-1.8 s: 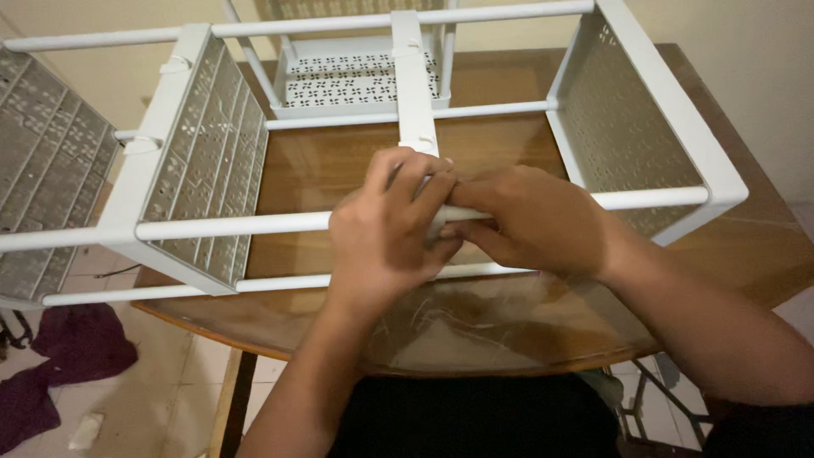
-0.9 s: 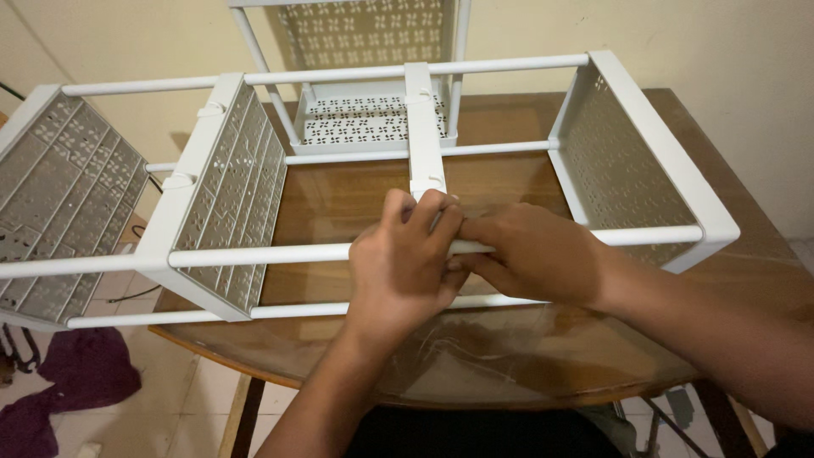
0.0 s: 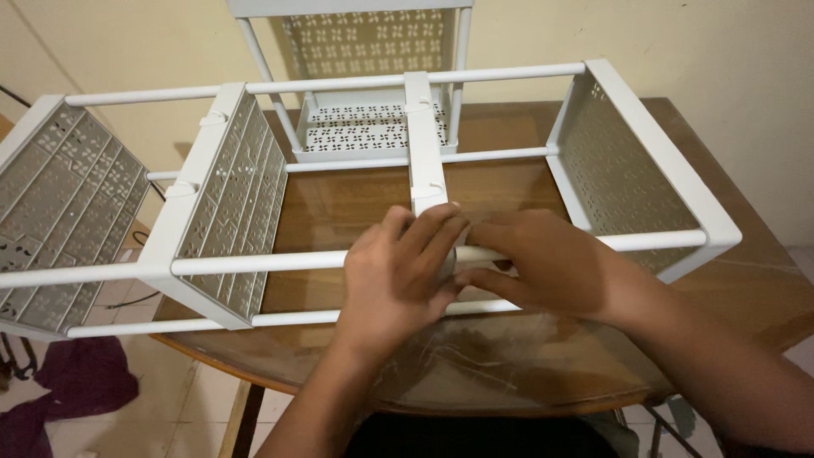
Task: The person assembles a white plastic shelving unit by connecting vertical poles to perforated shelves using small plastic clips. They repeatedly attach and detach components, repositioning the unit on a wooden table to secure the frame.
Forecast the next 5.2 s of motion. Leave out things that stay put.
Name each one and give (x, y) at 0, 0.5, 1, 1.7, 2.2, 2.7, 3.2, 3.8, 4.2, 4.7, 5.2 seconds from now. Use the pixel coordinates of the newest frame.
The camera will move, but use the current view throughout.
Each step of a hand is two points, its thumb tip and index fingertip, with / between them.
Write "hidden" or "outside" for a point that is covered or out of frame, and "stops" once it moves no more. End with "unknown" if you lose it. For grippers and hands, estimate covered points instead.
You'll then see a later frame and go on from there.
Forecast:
white plastic multi-tier shelving unit: (226, 206) (220, 205) (221, 210) (218, 181) (183, 169) (179, 147) (173, 136) (182, 137) stops
white perforated tray with four poles: (630, 178) (629, 174) (638, 186) (650, 170) (662, 140) (666, 129) (677, 107) (689, 88) stops
left hand: (463, 283)/(461, 220) (435, 300)/(409, 202) (448, 309)/(415, 268) (456, 332)/(416, 301) (423, 296)/(413, 266) (382, 270)/(401, 242) (385, 207)/(347, 169) (433, 135)/(410, 52) (431, 136)/(411, 54) (434, 140)/(408, 58) (445, 150)/(417, 74)
right hand: (466, 283)/(463, 246) (465, 284)/(479, 249) (484, 313)/(490, 286) (475, 340)/(491, 321) (458, 302)/(461, 289) (458, 268)/(455, 251) (482, 200)/(493, 193) (432, 110)/(445, 65) (433, 112)/(441, 84) (436, 114)/(441, 72) (441, 137)/(459, 103)

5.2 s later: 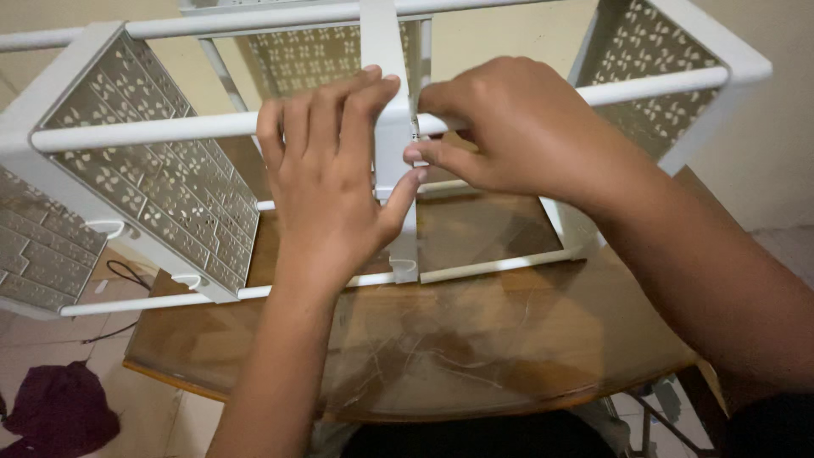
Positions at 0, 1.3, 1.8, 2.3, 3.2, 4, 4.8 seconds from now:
white plastic multi-tier shelving unit: (146, 172) (131, 220) (166, 238) (179, 242) (174, 241) (172, 243) (167, 255)
white perforated tray with four poles: (649, 102) (696, 169) (657, 159) (643, 176) (642, 186) (646, 189) (628, 182)
left hand: (419, 170)/(384, 97) (400, 325)/(437, 293) (417, 350)/(447, 325) (424, 349)/(433, 342) (453, 292)/(442, 241) (460, 297)/(441, 242) (456, 286)/(441, 242)
right hand: (413, 158)/(430, 122) (468, 186)/(478, 161) (464, 232)/(477, 217) (475, 285)/(467, 260) (463, 296)/(450, 265) (456, 305)/(450, 267) (463, 300)/(454, 258)

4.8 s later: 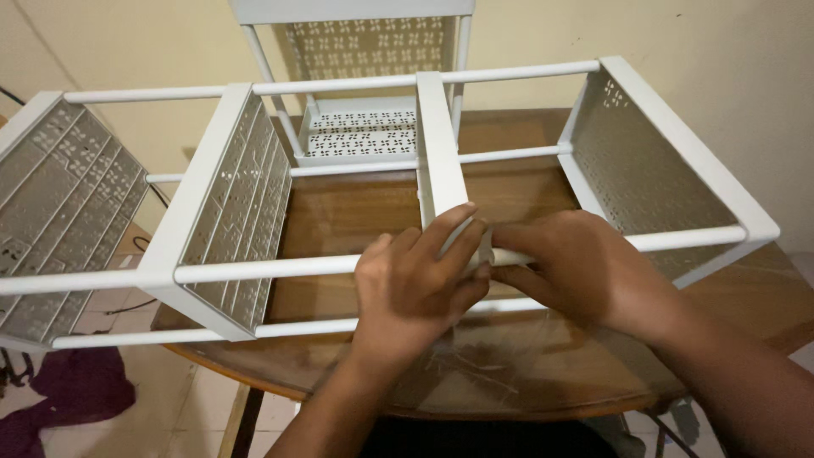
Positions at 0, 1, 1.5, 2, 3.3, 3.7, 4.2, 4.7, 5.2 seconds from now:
white plastic multi-tier shelving unit: (229, 214) (234, 204) (239, 212) (238, 211) (191, 170) (185, 189) (184, 177) stops
white perforated tray with four poles: (655, 178) (640, 179) (642, 156) (653, 156) (733, 105) (705, 119) (720, 121) (717, 128) (714, 125)
left hand: (486, 264)/(476, 221) (476, 300)/(490, 214) (474, 295)/(487, 233) (483, 295)/(484, 256) (433, 320)/(471, 297) (440, 331)/(461, 312) (490, 262)/(492, 217) (498, 195)/(483, 105) (478, 165)/(479, 93)
right hand: (490, 277)/(484, 240) (480, 143)/(471, 86) (465, 145)/(457, 101) (469, 147)/(482, 69) (519, 94)/(551, 21) (479, 140)/(515, 116) (491, 156)/(502, 127) (495, 162)/(492, 131) (485, 166)/(480, 121)

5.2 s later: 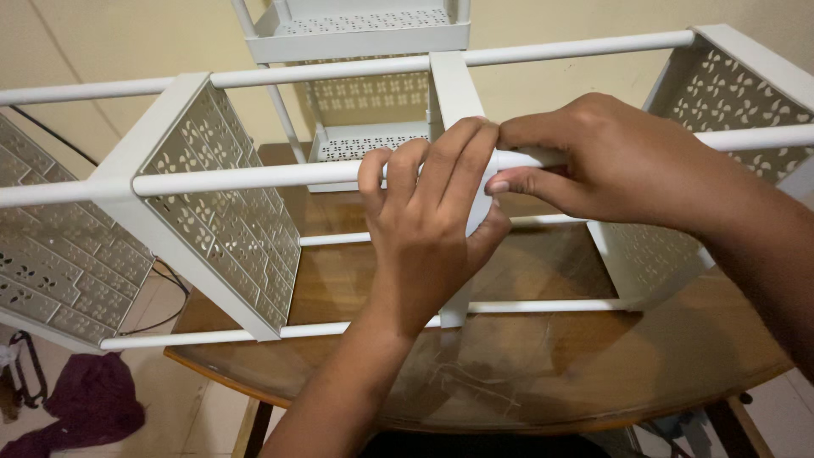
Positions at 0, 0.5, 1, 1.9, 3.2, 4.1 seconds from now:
white plastic multi-tier shelving unit: (214, 210) (213, 206) (215, 208) (228, 201) (208, 212) (214, 207)

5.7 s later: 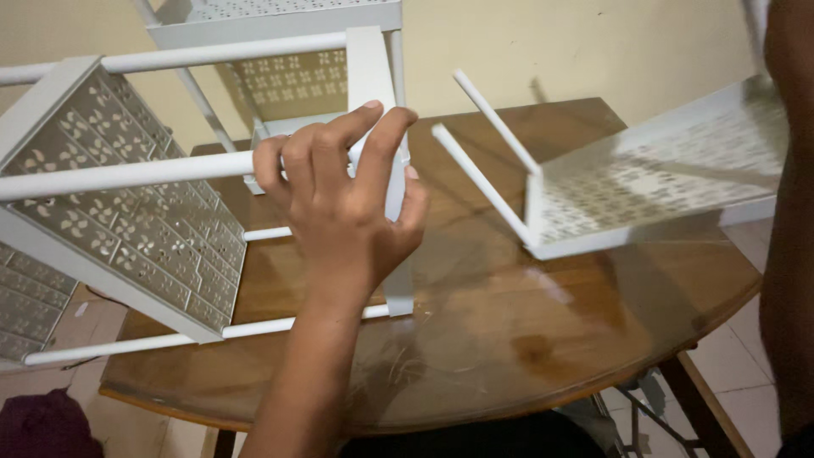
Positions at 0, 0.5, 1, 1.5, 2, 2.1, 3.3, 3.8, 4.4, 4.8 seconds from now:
white plastic multi-tier shelving unit: (127, 210) (136, 207) (153, 205) (164, 203) (189, 218) (189, 218) (177, 231) (244, 235) (333, 197) (345, 184)
white perforated tray with four poles: (655, 184) (535, 210) (603, 175) (609, 161) (603, 156) (603, 153) (666, 203) stops
left hand: (396, 178)/(401, 127) (401, 186)/(401, 132) (410, 173)/(420, 129) (414, 181)/(427, 139) (451, 201)/(450, 156) (450, 205)/(452, 158) (416, 288)/(433, 244) (434, 311)/(434, 277) (461, 303)/(473, 284) (432, 316)/(449, 289)
right hand: outside/(749, 5) (777, 93)/(756, 119) (718, 116)/(716, 118) (689, 86)/(681, 98) (675, 85)/(669, 93) (672, 84)/(669, 90) (431, 280)/(445, 223) (476, 263)/(500, 229) (571, 230)/(625, 217) (456, 286)/(451, 272)

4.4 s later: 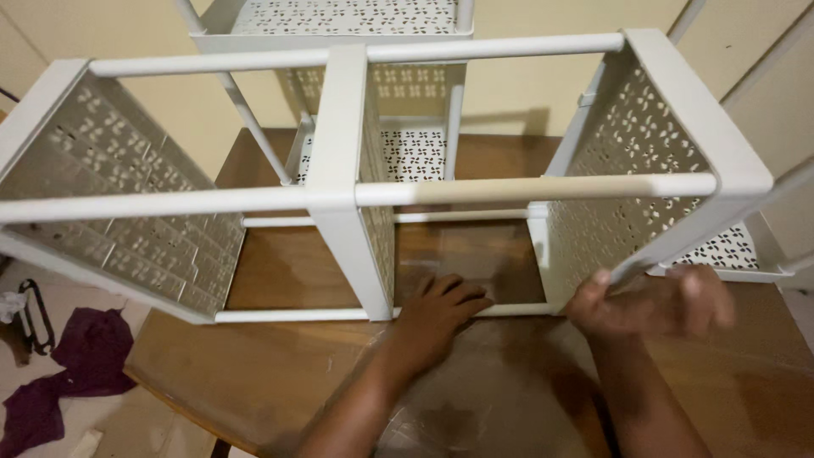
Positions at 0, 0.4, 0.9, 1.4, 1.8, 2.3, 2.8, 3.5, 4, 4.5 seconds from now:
white plastic multi-tier shelving unit: (354, 191) (369, 178) (371, 175) (355, 165) (356, 155) (371, 152) (374, 145) (334, 163) (323, 158) (318, 151)
left hand: (471, 321)/(488, 303) (436, 331)/(458, 306) (330, 302)/(336, 294) (357, 230)/(329, 166) (361, 213)/(325, 170) (368, 198)/(319, 184) (350, 181)/(308, 178) (354, 206)/(317, 165) (295, 210)/(306, 163) (308, 220)/(301, 169)
right hand: (607, 271)/(673, 273) (467, 304)/(465, 288) (444, 310)/(445, 294) (357, 233)/(372, 175) (370, 218)/(370, 176) (388, 217)/(370, 172) (384, 228)/(370, 178) (344, 212)/(360, 175) (345, 211)/(353, 166) (346, 209)/(362, 185)

